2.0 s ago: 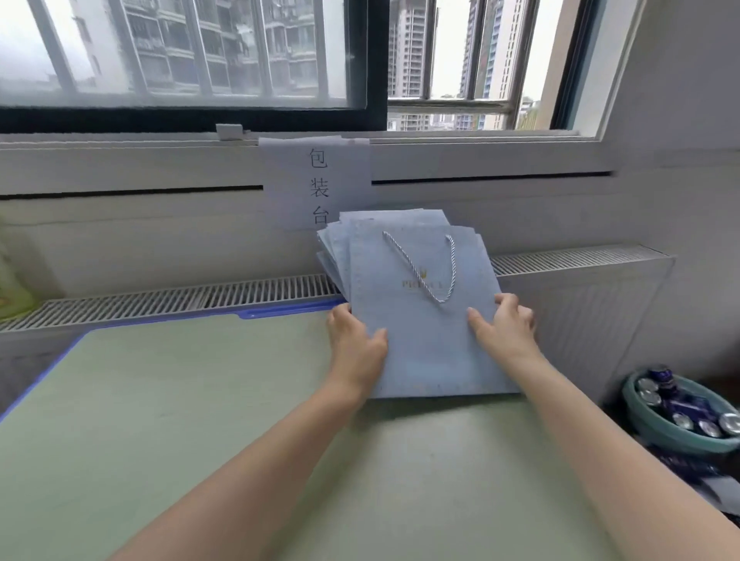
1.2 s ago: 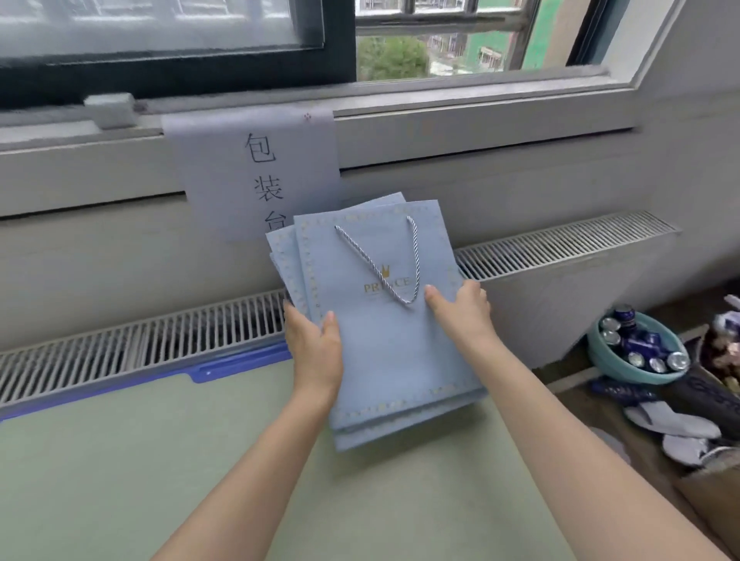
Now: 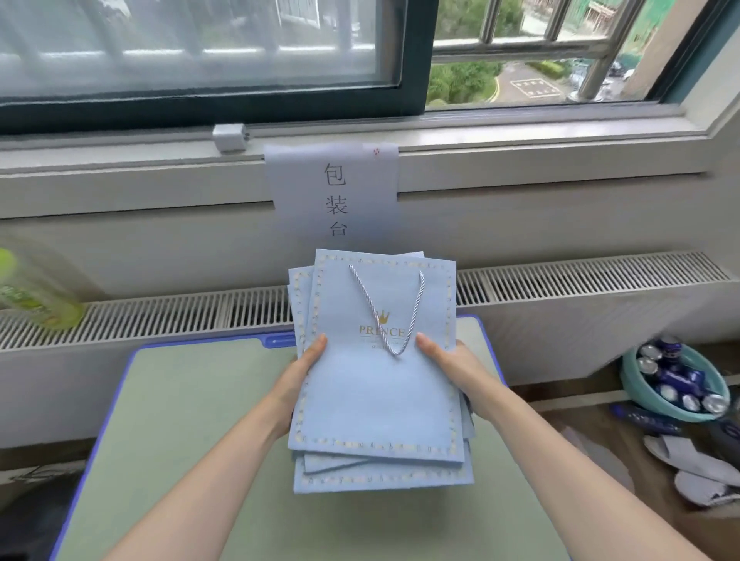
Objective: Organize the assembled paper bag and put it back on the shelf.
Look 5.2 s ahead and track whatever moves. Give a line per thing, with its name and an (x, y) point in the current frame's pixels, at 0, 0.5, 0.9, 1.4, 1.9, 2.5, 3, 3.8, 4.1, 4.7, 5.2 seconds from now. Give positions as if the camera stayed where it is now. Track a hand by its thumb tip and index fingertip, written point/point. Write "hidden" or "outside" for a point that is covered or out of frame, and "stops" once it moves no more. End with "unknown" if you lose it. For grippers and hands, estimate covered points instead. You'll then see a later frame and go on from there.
stack of light blue paper bags: (379, 359) (196, 476) outside outside hidden hidden hidden hidden hidden hidden hidden
left hand: (328, 340)/(344, 350) (77, 482)/(121, 450) outside outside unknown
right hand: (413, 335)/(421, 338) (243, 440)/(241, 445) outside outside unknown

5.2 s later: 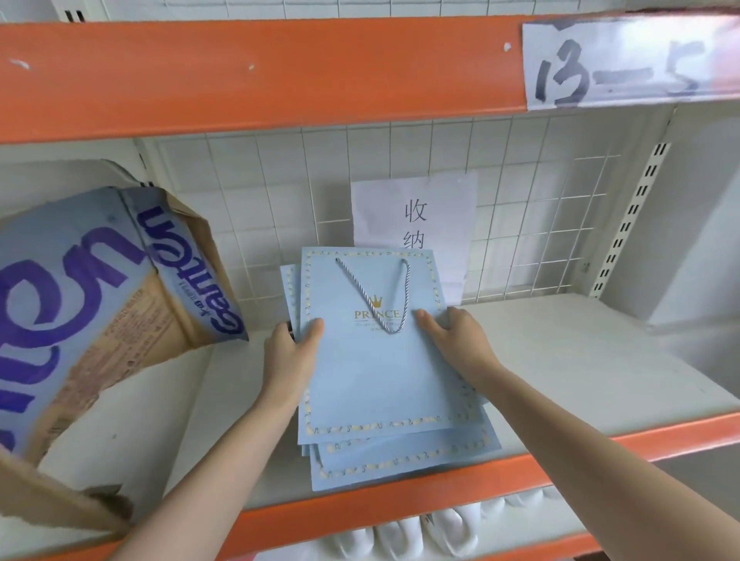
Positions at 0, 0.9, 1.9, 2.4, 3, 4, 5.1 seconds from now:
stack of light blue paper bags: (379, 341) (575, 271) (606, 312) (623, 306) (626, 313) (606, 310) (571, 303)
left hand: (320, 319)/(313, 334) (530, 265)/(505, 235) (586, 211)/(610, 205) (601, 220)/(601, 225) (580, 216)/(578, 225) (509, 210)/(523, 216) (550, 299)/(500, 274)
right hand: (416, 309)/(447, 332) (616, 266)/(603, 257) (661, 309)/(632, 274) (658, 309)/(630, 277) (675, 313)/(625, 287) (644, 300)/(612, 281) (610, 287)/(608, 271)

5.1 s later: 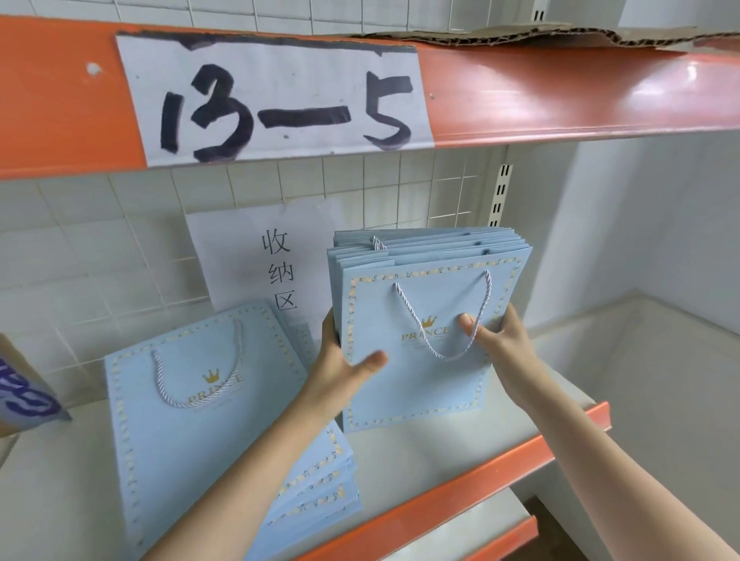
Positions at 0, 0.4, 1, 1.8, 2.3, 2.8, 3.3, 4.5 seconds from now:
stack of light blue paper bags: (425, 335) (442, 332) (463, 365) (455, 371) stops
stack of light blue paper bags: (225, 426) (225, 426) (225, 426) (234, 443) (230, 435) (186, 452) (185, 468) (185, 468)
light blue paper bag: hidden hidden hidden hidden hidden hidden (240, 400) (470, 360)
left hand: (396, 339)/(359, 309) (381, 361)/(369, 337) (422, 376)/(419, 374) (192, 387)/(176, 358) (186, 436)/(171, 401) (136, 436)/(130, 421) (193, 395)/(175, 367) (371, 367)/(362, 350)
right hand: (457, 316)/(464, 294) (468, 336)/(472, 310) (505, 352)/(514, 352) (317, 377)/(331, 365) (290, 401)/(302, 394) (238, 418)/(255, 398) (326, 376)/(345, 392) (470, 347)/(483, 330)

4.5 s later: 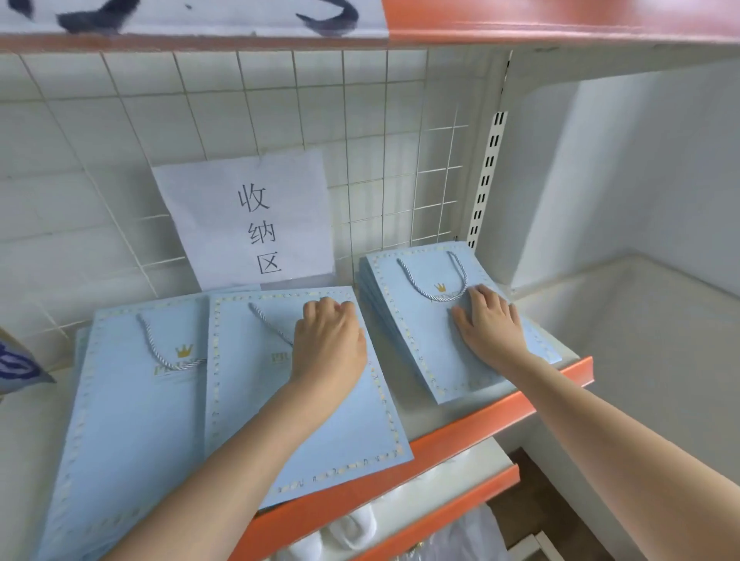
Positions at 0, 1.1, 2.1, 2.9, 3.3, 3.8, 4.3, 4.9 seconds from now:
stack of light blue paper bags: (445, 338) (445, 338) (445, 338) (445, 338) (456, 321) (444, 318) (416, 326) (459, 329)
stack of light blue paper bags: (162, 416) (192, 413) (156, 371) (196, 368) (251, 397) (257, 386) (251, 386) (251, 395)
left hand: (355, 326)/(347, 309) (109, 384)/(114, 373) (127, 403)/(123, 337) (157, 355)/(133, 344) (194, 387)/(200, 396) (199, 379)/(206, 389) (194, 376)/(200, 386) (197, 382)/(204, 391)
right hand: (458, 306)/(471, 289) (291, 370)/(296, 351) (250, 362)/(276, 299) (290, 313)/(302, 325) (460, 292)/(477, 285) (459, 291)/(475, 316) (443, 294)/(450, 321) (482, 305)/(476, 311)

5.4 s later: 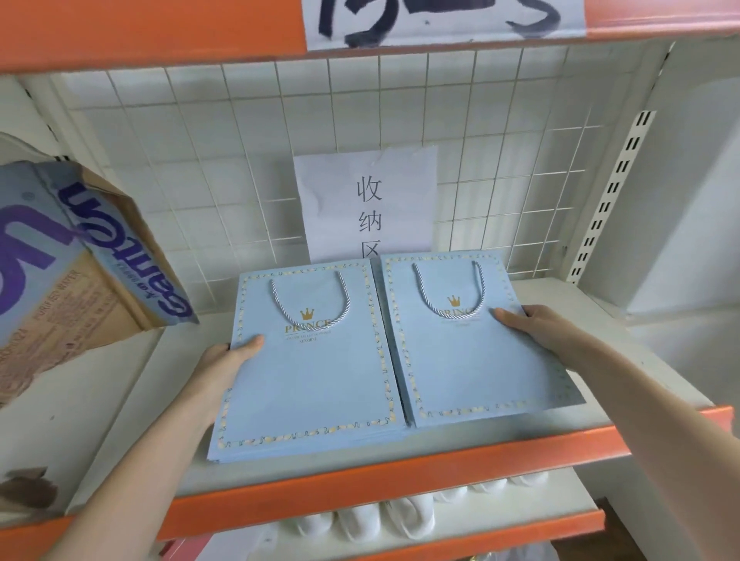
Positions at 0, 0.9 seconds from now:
left hand: (267, 335)/(271, 343) (267, 335)/(261, 331)
right hand: (491, 312)/(489, 326) (507, 303)/(517, 329)

